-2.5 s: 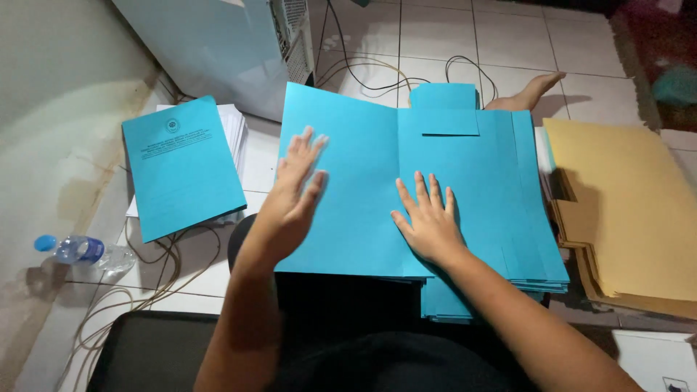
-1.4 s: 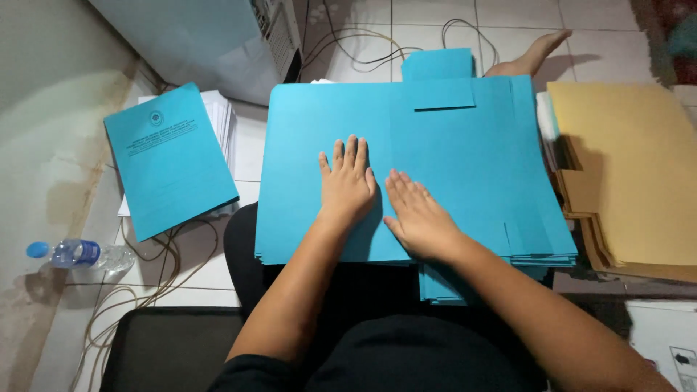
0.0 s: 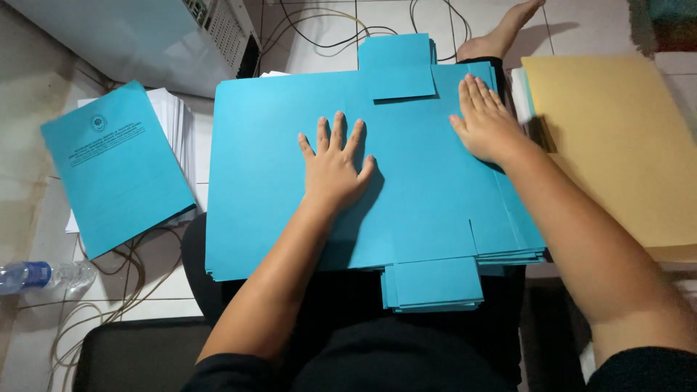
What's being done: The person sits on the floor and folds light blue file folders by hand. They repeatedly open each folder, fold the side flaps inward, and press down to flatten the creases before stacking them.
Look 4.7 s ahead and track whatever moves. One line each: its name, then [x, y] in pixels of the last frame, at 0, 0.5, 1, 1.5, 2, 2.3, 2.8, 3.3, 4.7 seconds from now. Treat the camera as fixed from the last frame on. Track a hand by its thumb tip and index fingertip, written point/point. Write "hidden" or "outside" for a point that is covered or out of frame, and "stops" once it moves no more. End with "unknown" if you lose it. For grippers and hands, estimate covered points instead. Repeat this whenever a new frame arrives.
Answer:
left hand: [370, 159]/[360, 122] [369, 160]/[360, 123] [368, 161]/[360, 123] [366, 160]/[356, 122] [371, 163]/[363, 121] [374, 162]/[367, 120] [265, 127]/[214, 124] [259, 127]/[215, 126] [308, 208]/[309, 186]
right hand: [451, 120]/[463, 86] [469, 244]/[465, 178] [380, 282]/[372, 217] [375, 142]/[382, 105] [371, 87]/[390, 57] [366, 85]/[376, 58] [454, 127]/[491, 101] [342, 113]/[358, 71] [366, 193]/[382, 150]

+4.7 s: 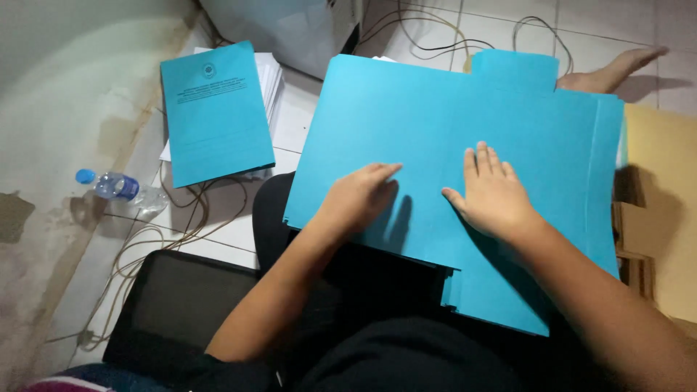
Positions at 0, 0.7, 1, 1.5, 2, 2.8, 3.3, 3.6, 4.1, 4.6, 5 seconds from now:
light blue file folder: [216, 112] [216, 112] [216, 106] [210, 108] [206, 102] [527, 183] [518, 178] [519, 175] [531, 161] [463, 169] [447, 168]
left hand: [394, 189]/[400, 169] [270, 161]/[262, 137] [268, 159]/[271, 145] [255, 176]/[248, 155] [198, 133]/[199, 120] [447, 165]/[453, 130] [447, 177]/[453, 128] [447, 177]/[451, 130] [443, 159]/[450, 130] [381, 93]/[405, 86] [435, 147]/[428, 114]
right hand: [446, 191]/[471, 155] [354, 163]/[358, 125] [355, 162]/[357, 125] [353, 162]/[357, 125] [357, 151]/[358, 127] [582, 209]/[620, 175] [569, 203]/[609, 176] [574, 199]/[618, 163] [590, 167]/[565, 139] [433, 186]/[442, 150] [425, 197]/[440, 161]

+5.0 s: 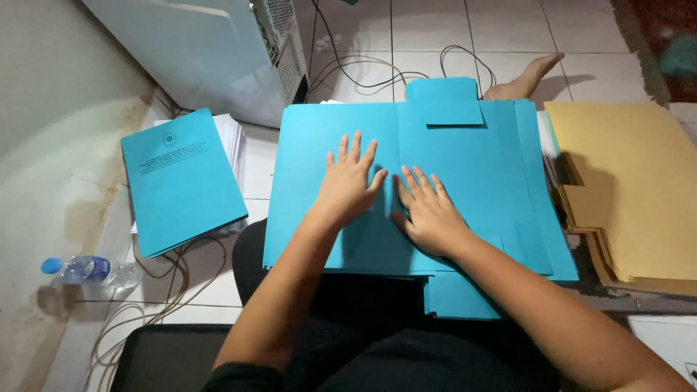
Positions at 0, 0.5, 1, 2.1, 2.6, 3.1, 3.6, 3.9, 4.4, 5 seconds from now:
left hand: [386, 171]/[375, 143] [377, 166]/[369, 141] [406, 165]/[366, 143] [419, 171]/[412, 139] [419, 168]/[411, 140] [420, 169]/[410, 141] [418, 169]/[409, 139] [418, 169]/[407, 140] [415, 167]/[401, 137] [414, 168]/[394, 139]
right hand: [390, 217]/[396, 183] [377, 133]/[388, 104] [449, 235]/[442, 201] [482, 130]/[498, 104] [499, 256]/[506, 198] [458, 289]/[457, 213] [419, 135]/[436, 106] [415, 112]/[436, 93] [486, 188]/[508, 161] [418, 129]/[439, 100]

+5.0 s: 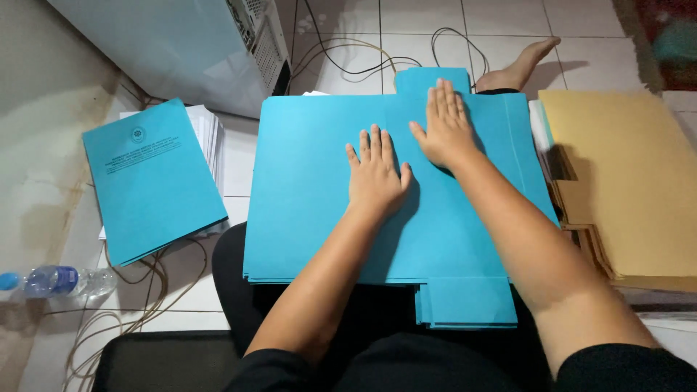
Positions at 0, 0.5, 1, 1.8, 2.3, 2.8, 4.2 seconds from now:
light blue file folder: [155, 180] [155, 180] [155, 180] [155, 180] [155, 180] [152, 171] [466, 177]
left hand: [406, 167]/[385, 135] [397, 160]/[385, 132] [413, 216]/[399, 182] [414, 239]/[410, 202] [330, 227]/[336, 210] [222, 223]/[201, 204] [450, 251]/[449, 219]
right hand: [410, 123]/[432, 92] [472, 144]/[505, 124] [473, 159]/[506, 137] [473, 156]/[507, 133] [322, 184]/[336, 148] [313, 191]/[315, 155] [519, 214]/[525, 184]

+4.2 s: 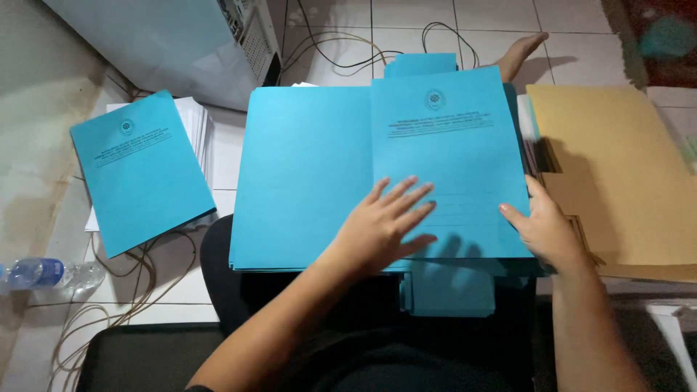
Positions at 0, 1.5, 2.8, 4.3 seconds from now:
light blue file folder: [450, 166] [443, 176] [378, 175] [390, 173]
left hand: [434, 238]/[432, 206] [386, 206]/[378, 158] [350, 183]/[343, 154] [390, 173]/[387, 142]
right hand: [501, 202]/[507, 173] [514, 196]/[510, 168] [357, 186]/[369, 152] [469, 154]/[490, 125]

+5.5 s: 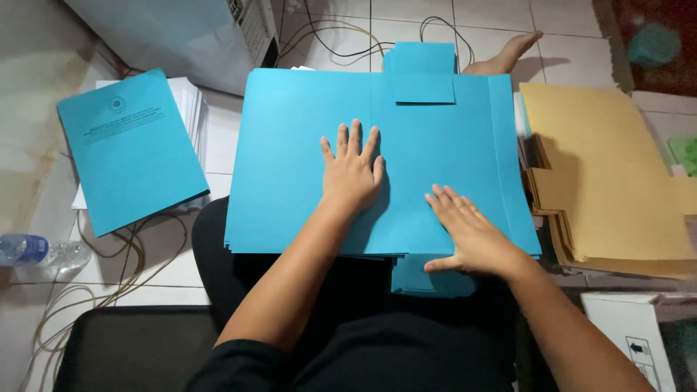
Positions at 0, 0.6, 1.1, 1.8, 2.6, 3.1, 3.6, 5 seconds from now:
left hand: [381, 159]/[376, 130] [377, 157]/[373, 128] [379, 162]/[372, 127] [389, 204]/[381, 171] [384, 204]/[375, 170] [374, 232]/[368, 194] [374, 229]/[367, 191] [297, 199]/[303, 171]
right hand: [424, 273]/[428, 198] [394, 107]/[417, 79] [417, 102]/[444, 74] [452, 175]/[482, 145] [452, 173]/[483, 142] [355, 146]/[369, 113] [400, 108]/[427, 83] [380, 162]/[403, 130]

